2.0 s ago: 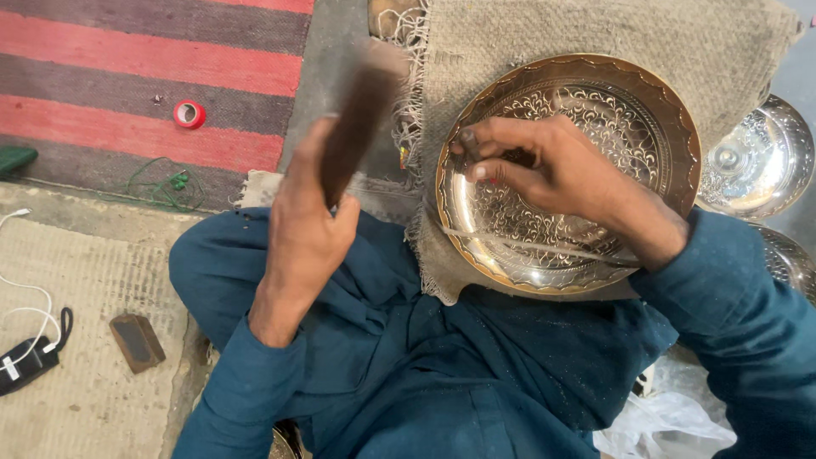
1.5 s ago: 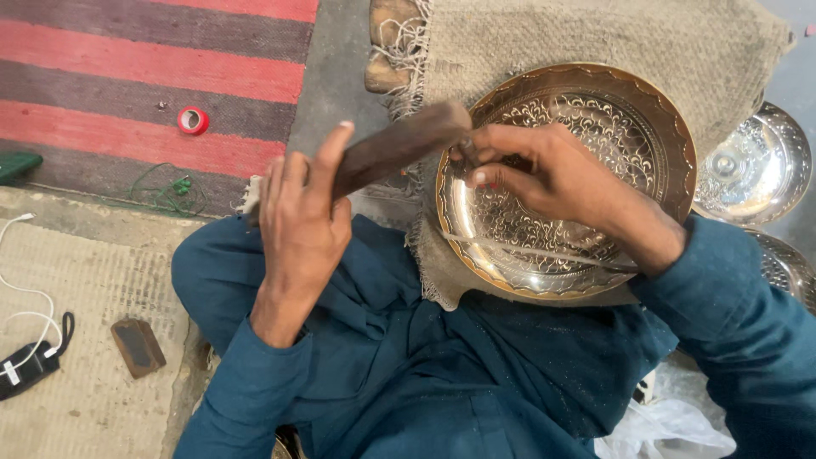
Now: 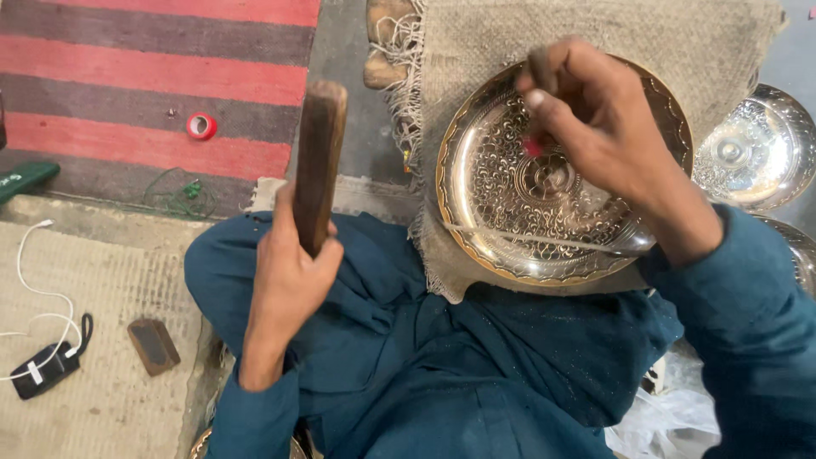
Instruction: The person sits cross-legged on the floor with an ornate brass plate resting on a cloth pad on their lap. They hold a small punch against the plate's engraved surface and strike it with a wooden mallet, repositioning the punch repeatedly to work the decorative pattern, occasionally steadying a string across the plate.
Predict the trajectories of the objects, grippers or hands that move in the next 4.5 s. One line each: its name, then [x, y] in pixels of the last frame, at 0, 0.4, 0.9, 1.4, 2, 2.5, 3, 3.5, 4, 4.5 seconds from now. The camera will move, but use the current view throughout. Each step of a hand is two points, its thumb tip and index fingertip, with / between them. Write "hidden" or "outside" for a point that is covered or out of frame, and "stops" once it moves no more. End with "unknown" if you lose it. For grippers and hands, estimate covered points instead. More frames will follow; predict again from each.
wooden mallet stick: [315, 191] [346, 337] [382, 398] stops
small metal punch with red tape: [539, 102] [597, 79] [634, 245] [613, 280] [609, 293] [616, 291] [624, 289] hidden hidden hidden
ornate engraved brass plate: [561, 171] [561, 171] [561, 171] [550, 171] stops
beige string: [538, 240] [538, 240] [538, 240] [532, 251] [521, 250] [518, 254] [531, 250] [523, 260] [570, 147] [560, 147]
left hand: [329, 238]/[307, 183] [347, 365]/[348, 315] [356, 280]/[360, 254] [438, 138]/[432, 123] [438, 173]/[438, 128] [431, 150]/[429, 114] [441, 202]/[436, 163] [425, 192]/[414, 196] [438, 98]/[428, 109] [421, 136]/[425, 137]
right hand: [540, 97]/[543, 97] [585, 72]/[580, 73] [622, 245]/[638, 222] [594, 255]/[603, 240] [584, 266]/[592, 250] [583, 274]/[589, 269] [603, 266]/[616, 263] [583, 284]/[608, 271] [699, 124]/[670, 134] [666, 104]/[667, 130]

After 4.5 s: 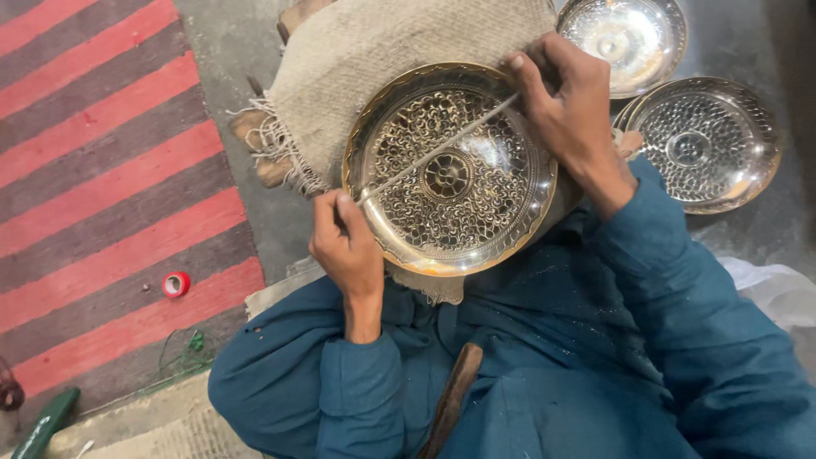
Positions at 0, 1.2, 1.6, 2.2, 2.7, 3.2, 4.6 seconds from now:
wooden mallet stick: [442, 425] [377, 378] [369, 243] [387, 209] [386, 199] stops
beige string: [440, 148] [498, 110] stops
left hand: [344, 193]/[349, 192] [400, 408]/[388, 362] [364, 279]/[354, 222] [364, 246]/[380, 166] [366, 239]/[374, 159] stops
right hand: [515, 56]/[533, 73] [500, 193]/[497, 162] [498, 189]/[496, 160] [498, 198]/[497, 162] [496, 196]/[492, 163] [499, 196]/[494, 164] [510, 187]/[513, 157]

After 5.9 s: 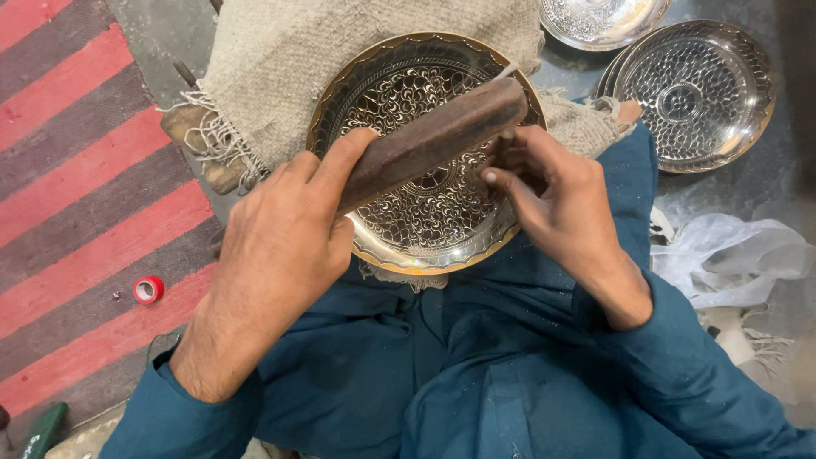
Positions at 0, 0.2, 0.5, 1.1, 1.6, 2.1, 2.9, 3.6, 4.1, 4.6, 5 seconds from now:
wooden mallet stick: [367, 176] [359, 172] [359, 168] [368, 161] [357, 169] [362, 152] [362, 158] [329, 228] [409, 410] [435, 390] [435, 390]
small metal punch with red tape: [500, 156] [500, 155] [499, 161] [496, 155] [493, 159] [497, 153] [495, 156] [571, 131] [657, 102] [604, 113] [562, 122]
beige string: [502, 74] [502, 74] [502, 74] [502, 74] [502, 74] [502, 74] [502, 74] [502, 74] [502, 74] [411, 132] [411, 127]
left hand: [337, 215]/[362, 127] [333, 208]/[360, 116] [333, 197]/[374, 101] [327, 203]/[361, 112] [329, 190]/[364, 107] [330, 188]/[359, 111] [330, 193]/[356, 103] [308, 280]/[311, 196] [397, 399]/[391, 370] [376, 253]/[362, 255] [314, 226]/[305, 214]
right hand: [490, 173]/[498, 143] [490, 176]/[497, 146] [488, 180]/[493, 149] [487, 175]/[495, 142] [485, 176]/[496, 141] [487, 174]/[496, 138] [486, 174]/[493, 143] [559, 143]/[566, 124] [604, 87]/[614, 85] [522, 81]/[511, 73] [562, 72]/[562, 62]

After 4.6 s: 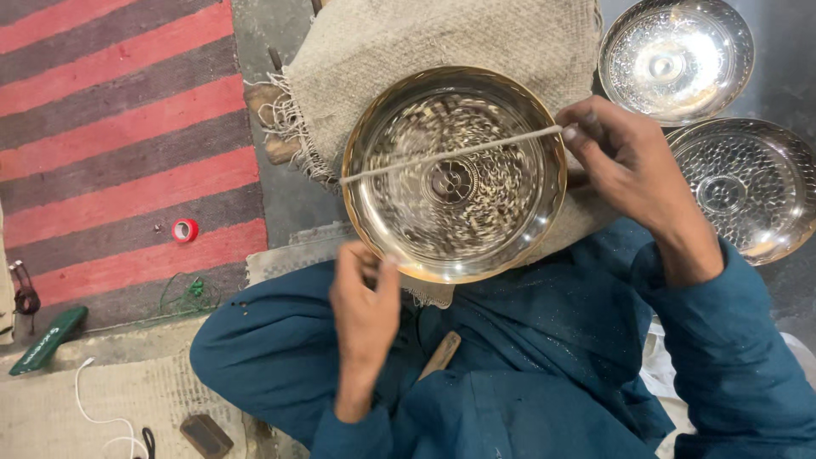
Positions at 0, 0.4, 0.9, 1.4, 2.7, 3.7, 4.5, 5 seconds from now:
wooden mallet stick: [414, 393] [414, 393] [408, 407] [366, 362] [373, 247] [366, 238] [363, 236] [375, 247]
small metal punch with red tape: [635, 183] [593, 180] [542, 178] [487, 188] [487, 184] [486, 185] [481, 187] [480, 189]
left hand: [392, 254]/[379, 252] [345, 214]/[341, 201] [410, 431]/[402, 396] [393, 384]/[377, 343] [387, 277]/[360, 208] [383, 267]/[350, 202] [380, 264]/[345, 204] [369, 277]/[368, 208]
right hand: [567, 135]/[560, 125] [607, 136]/[610, 127] [544, 196]/[536, 175] [498, 209]/[484, 185] [496, 208]/[489, 184] [498, 209]/[489, 191] [496, 210]/[478, 190] [498, 209]/[481, 187]

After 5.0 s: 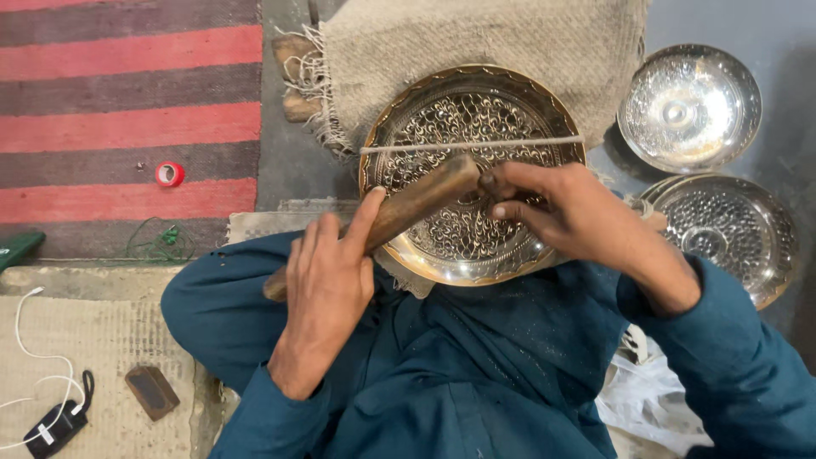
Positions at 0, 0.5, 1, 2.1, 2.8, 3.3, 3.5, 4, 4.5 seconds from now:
wooden mallet stick: [376, 227] [381, 207] [382, 204] [388, 210] [389, 200] [391, 200] [390, 199] [389, 189] [387, 187]
small metal punch with red tape: [488, 191] [502, 190] [507, 191] [508, 200] [510, 195] [510, 199] [509, 198] [505, 196] [519, 197]
left hand: [358, 258]/[372, 188] [375, 252]/[370, 171] [358, 234]/[393, 160] [364, 236]/[397, 166] [378, 236]/[387, 155] [373, 229]/[397, 159] [369, 226]/[396, 157] [370, 227]/[389, 148] [371, 223]/[382, 145]
right hand: [502, 215]/[489, 190] [504, 213]/[509, 183] [509, 209]/[510, 181] [512, 216]/[508, 185] [509, 216]/[510, 185] [506, 215]/[507, 180] [504, 214]/[503, 178] [504, 220]/[505, 183] [520, 216]/[528, 184]

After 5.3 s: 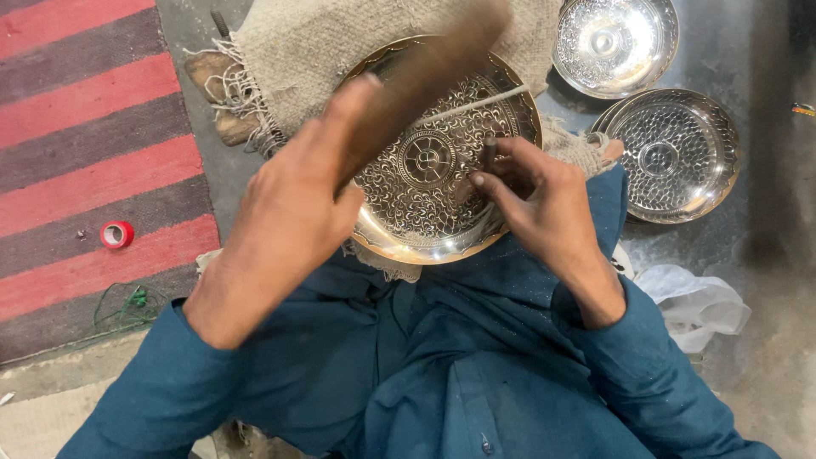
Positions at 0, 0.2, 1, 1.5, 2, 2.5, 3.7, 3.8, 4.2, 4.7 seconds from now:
wooden mallet stick: [360, 143] [350, 151] [355, 170] [353, 159] [350, 169] [354, 164] [359, 150] [352, 171] [343, 165] [337, 275]
small metal punch with red tape: [482, 163] [495, 158] [481, 176] [477, 166] [477, 169] [475, 167] [476, 166] [476, 168] [477, 169] [566, 160]
left hand: [332, 171]/[377, 103] [330, 185]/[353, 102] [331, 170]/[388, 112] [332, 204]/[346, 121] [334, 207]/[347, 119] [338, 205]/[352, 123] [343, 200]/[349, 113] [326, 185]/[365, 119] [316, 178]/[360, 116] [334, 310]/[351, 237]
right hand: [479, 180]/[487, 147] [485, 176]/[487, 153] [478, 187]/[480, 164] [477, 181]/[480, 150] [473, 186]/[478, 159] [475, 184]/[476, 149] [474, 184]/[476, 150] [474, 184]/[476, 151] [474, 184]/[474, 145] [551, 151]/[560, 156]

